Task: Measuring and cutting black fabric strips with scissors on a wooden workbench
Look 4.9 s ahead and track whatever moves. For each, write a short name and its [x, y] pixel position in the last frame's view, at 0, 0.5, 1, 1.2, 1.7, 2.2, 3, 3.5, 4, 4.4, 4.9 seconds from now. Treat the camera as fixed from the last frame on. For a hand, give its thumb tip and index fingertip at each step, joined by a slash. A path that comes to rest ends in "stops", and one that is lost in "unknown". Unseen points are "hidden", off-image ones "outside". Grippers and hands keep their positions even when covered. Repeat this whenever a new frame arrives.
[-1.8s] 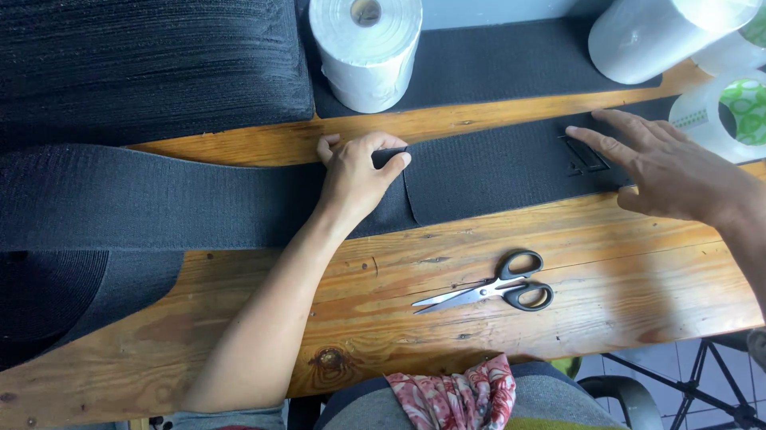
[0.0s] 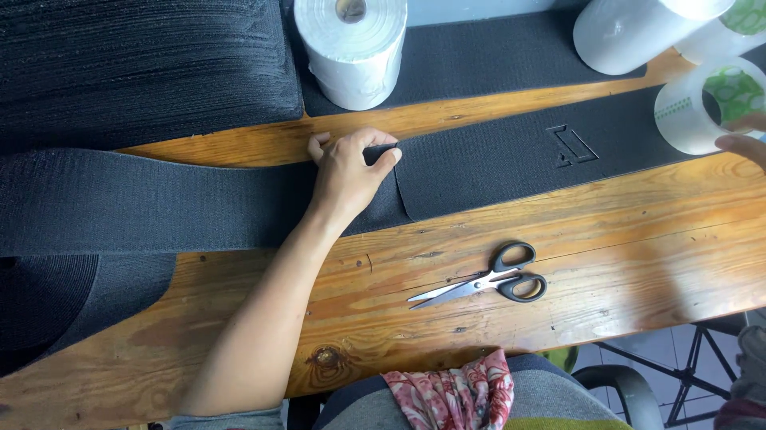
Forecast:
black-handled scissors: [485, 282] [485, 282] [485, 282] [485, 282] [472, 301] [531, 264] [445, 304] [433, 277] [433, 274] [429, 268] [427, 262]
long black fabric strip: [382, 191] [381, 190] [383, 195] [385, 195] [388, 194] [391, 197] [395, 197] stops

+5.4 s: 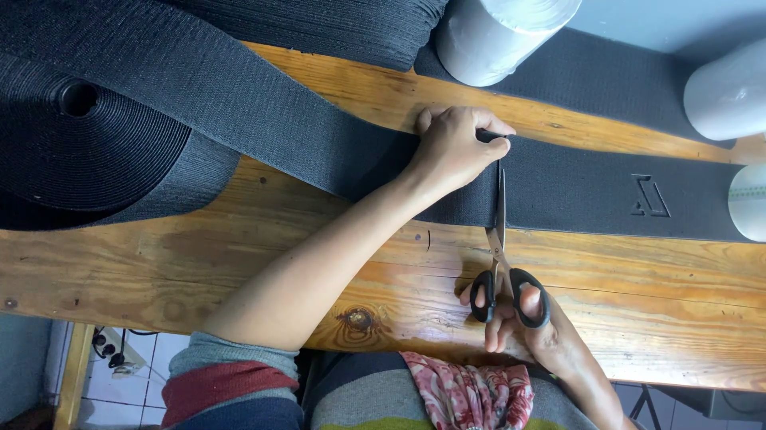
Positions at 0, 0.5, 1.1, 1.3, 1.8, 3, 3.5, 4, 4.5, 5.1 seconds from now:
right hand: [542, 300]/[478, 303] [538, 297]/[478, 306] [537, 298]/[479, 304] [538, 296]/[483, 307] [534, 295]/[482, 306] [529, 290]/[481, 301] [529, 290]/[481, 302] [533, 289]/[485, 304] [535, 287]/[479, 302] [528, 285]/[476, 302]

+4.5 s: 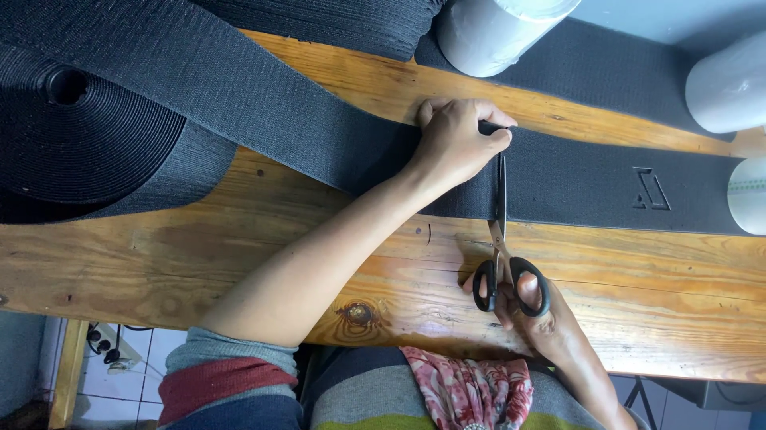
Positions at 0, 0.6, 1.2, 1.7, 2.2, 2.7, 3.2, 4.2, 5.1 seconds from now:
right hand: [536, 282]/[479, 297] [529, 280]/[475, 297] [533, 279]/[482, 295] [529, 278]/[483, 297] [533, 279]/[482, 296] [533, 276]/[481, 296] [532, 277]/[482, 295] [530, 272]/[481, 293] [525, 263]/[469, 283]

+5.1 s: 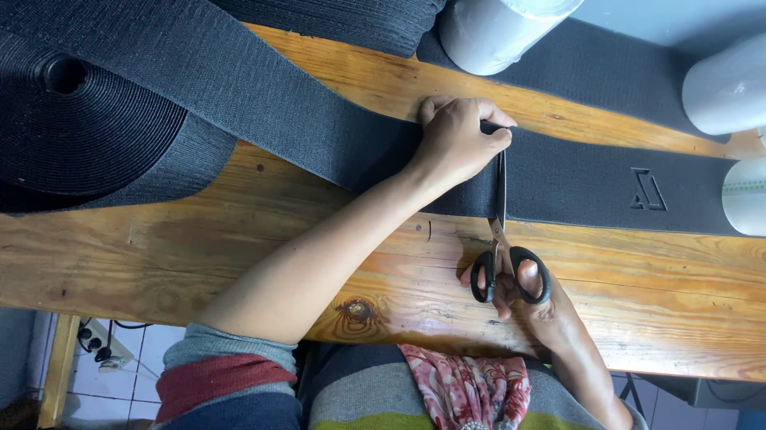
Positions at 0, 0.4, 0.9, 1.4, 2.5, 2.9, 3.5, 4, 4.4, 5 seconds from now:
right hand: [526, 260]/[469, 281] [527, 259]/[472, 282] [530, 255]/[470, 279] [530, 257]/[469, 282] [533, 253]/[480, 280] [526, 255]/[482, 282] [520, 243]/[484, 280] stops

